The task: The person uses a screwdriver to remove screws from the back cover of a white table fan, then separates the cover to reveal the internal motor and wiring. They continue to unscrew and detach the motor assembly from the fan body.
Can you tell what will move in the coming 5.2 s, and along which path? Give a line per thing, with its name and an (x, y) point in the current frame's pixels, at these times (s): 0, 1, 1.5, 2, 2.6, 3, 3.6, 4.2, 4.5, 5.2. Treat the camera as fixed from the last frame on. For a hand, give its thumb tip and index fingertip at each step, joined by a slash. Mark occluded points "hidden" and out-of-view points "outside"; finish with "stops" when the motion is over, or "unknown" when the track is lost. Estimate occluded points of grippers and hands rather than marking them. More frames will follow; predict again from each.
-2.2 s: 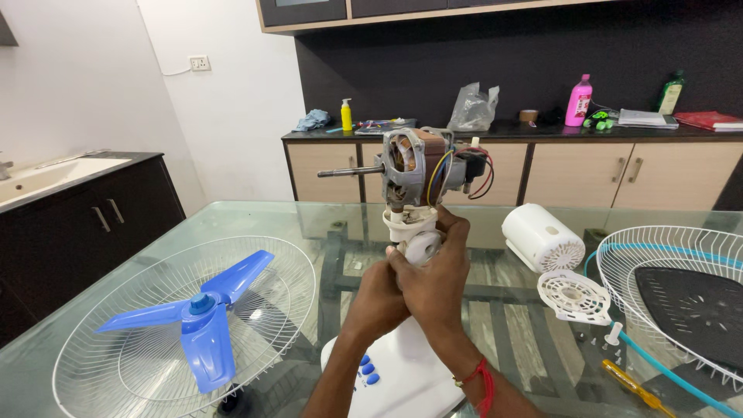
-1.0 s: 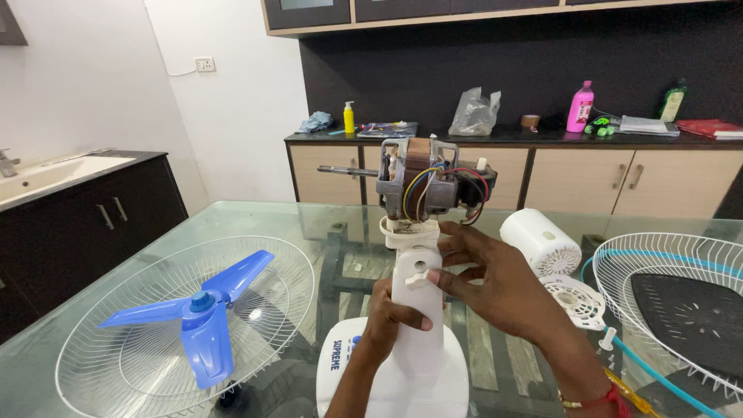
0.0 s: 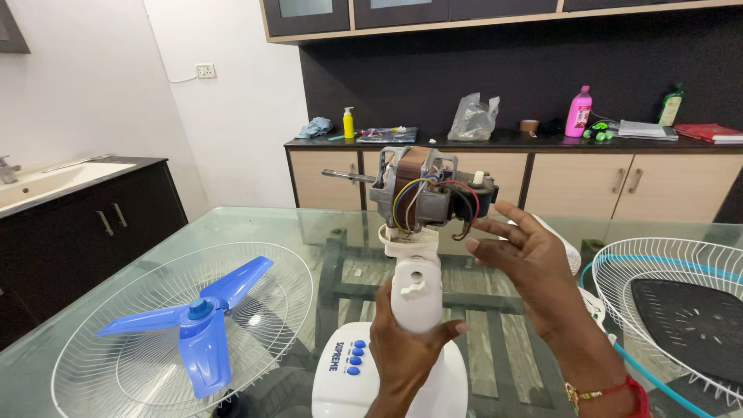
white table fan body with exposed motor: (416, 296) (407, 275) (424, 278) (426, 293) (440, 302) (428, 324) (408, 338) (405, 348) (402, 359) (405, 360)
left hand: (468, 324)/(403, 277) (436, 305)/(408, 275) (449, 314)/(426, 268) (435, 328)/(424, 279) (442, 341)/(440, 278) (417, 380)/(427, 310) (387, 386)/(401, 332) (383, 386)/(394, 344) (384, 404)/(389, 357) (387, 403)/(390, 362)
right hand: (477, 245)/(495, 206) (526, 227)/(542, 179) (608, 210)/(592, 173) (630, 231)/(591, 207) (657, 250)/(630, 213) (639, 295)/(610, 281) (594, 333)/(573, 322) (563, 343)/(550, 344) (568, 355)/(565, 366) (558, 360)/(546, 357)

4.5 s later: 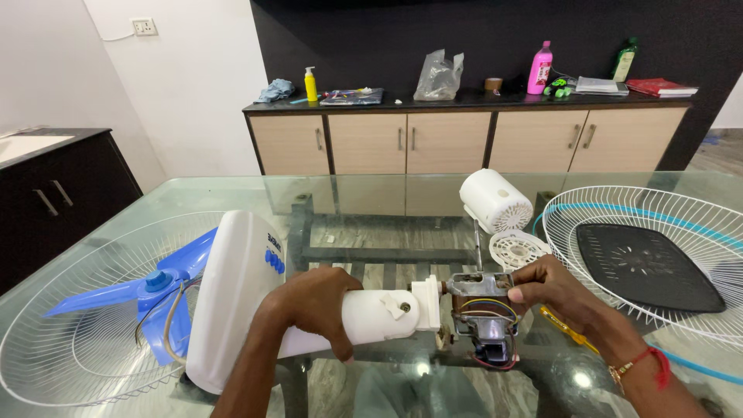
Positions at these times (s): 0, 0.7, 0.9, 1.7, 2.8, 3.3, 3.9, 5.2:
white table fan body with exposed motor: (361, 316) (365, 317) (368, 317) (400, 320) (378, 312) (369, 313) stops
left hand: (342, 358)/(348, 315) (346, 356)/(350, 319) (350, 356)/(352, 320) (380, 359)/(381, 319) (364, 346)/(372, 308) (353, 346)/(365, 307) stops
right hand: (513, 297)/(512, 308) (506, 303)/(497, 302) (510, 306)/(499, 303) (544, 313)/(527, 298) (510, 292)/(502, 302) (502, 289)/(492, 307) (495, 292)/(488, 311) (572, 341)/(585, 326)

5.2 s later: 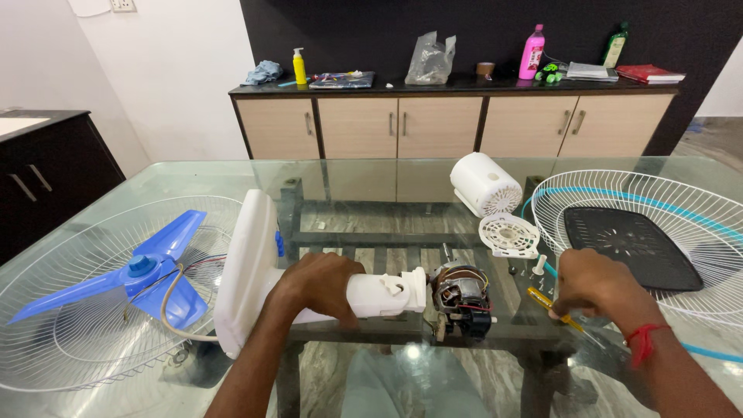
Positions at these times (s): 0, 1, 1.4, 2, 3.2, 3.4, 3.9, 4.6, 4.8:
yellow-handled screwdriver: (562, 315) (495, 247) (450, 260) (432, 270) (418, 305) (418, 308) (418, 306) (411, 320) (407, 317)
left hand: (345, 326)/(355, 290) (363, 332)/(364, 285) (386, 307)/(363, 293) (374, 333)/(361, 293) (376, 323)/(372, 299) (377, 321)/(369, 301) (381, 321)/(373, 299) (378, 324)/(371, 302) (374, 339)/(369, 297)
right hand: (559, 319)/(572, 305) (485, 245)/(487, 225) (445, 268)/(449, 245) (427, 284)/(435, 238) (417, 317)/(429, 292) (416, 321)/(425, 297) (416, 318)/(424, 290) (408, 336)/(403, 302) (411, 341)/(407, 324)

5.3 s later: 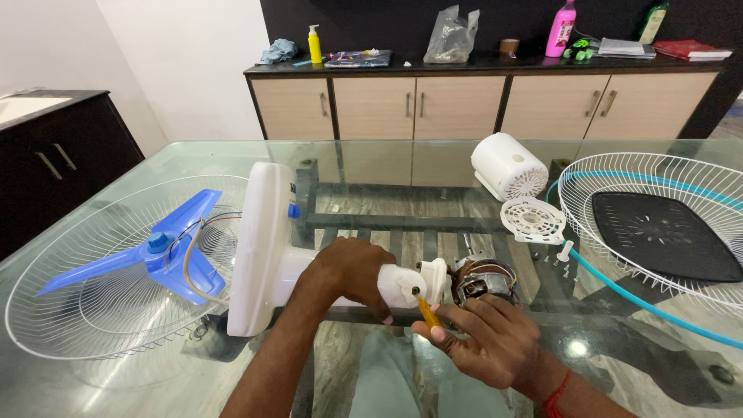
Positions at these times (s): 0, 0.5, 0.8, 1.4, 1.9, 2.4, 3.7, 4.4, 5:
right hand: (418, 336)/(441, 327) (425, 335)/(431, 328) (427, 327)/(433, 315) (430, 335)/(433, 328) (436, 324)/(438, 309) (430, 324)/(444, 309) (434, 330)/(440, 326) (423, 334)/(429, 316) (448, 323)/(432, 302)

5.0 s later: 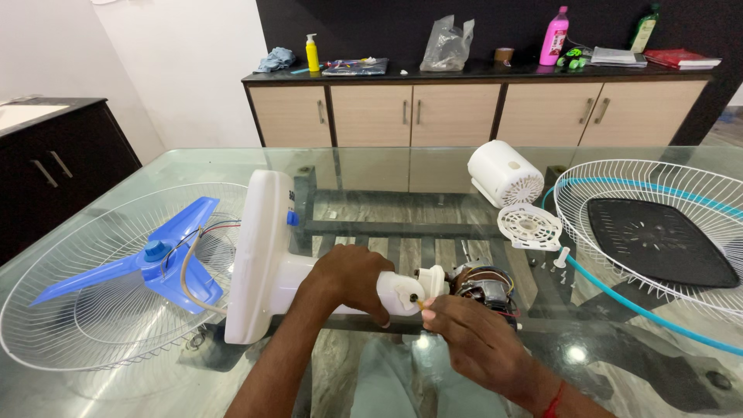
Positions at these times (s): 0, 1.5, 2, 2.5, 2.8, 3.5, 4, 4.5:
yellow-handled screwdriver: (424, 305) (426, 311) (427, 311) (428, 311) (427, 316) (435, 312) (430, 314) (432, 318)
left hand: (379, 328)/(381, 290) (390, 314)/(397, 277) (389, 310)/(398, 275) (389, 320)/(395, 276) (388, 326)/(393, 276) (392, 335)/(393, 281) (397, 336)/(392, 276) (399, 335)/(390, 282)
right hand: (446, 330)/(429, 310) (424, 332)/(436, 315) (422, 332)/(438, 312) (425, 330)/(442, 311) (423, 333)/(444, 324) (430, 328)/(445, 305) (422, 336)/(439, 316) (440, 335)/(429, 326)

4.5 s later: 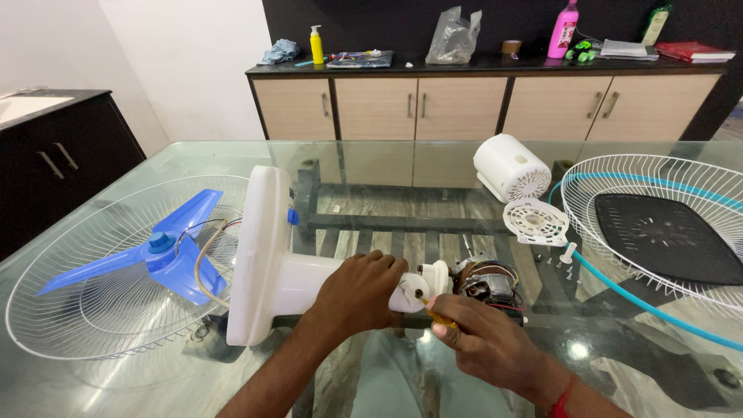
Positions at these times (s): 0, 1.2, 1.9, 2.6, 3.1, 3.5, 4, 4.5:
yellow-handled screwdriver: (438, 313) (434, 292) (437, 297) (427, 302) (431, 295) (435, 299) (443, 295) (433, 296)
right hand: (446, 330)/(435, 321) (434, 316)/(448, 291) (446, 302)/(452, 287) (430, 326)/(433, 307) (439, 312)/(439, 293) (433, 320)/(447, 294) (435, 309)/(467, 307) (436, 313)/(458, 313)

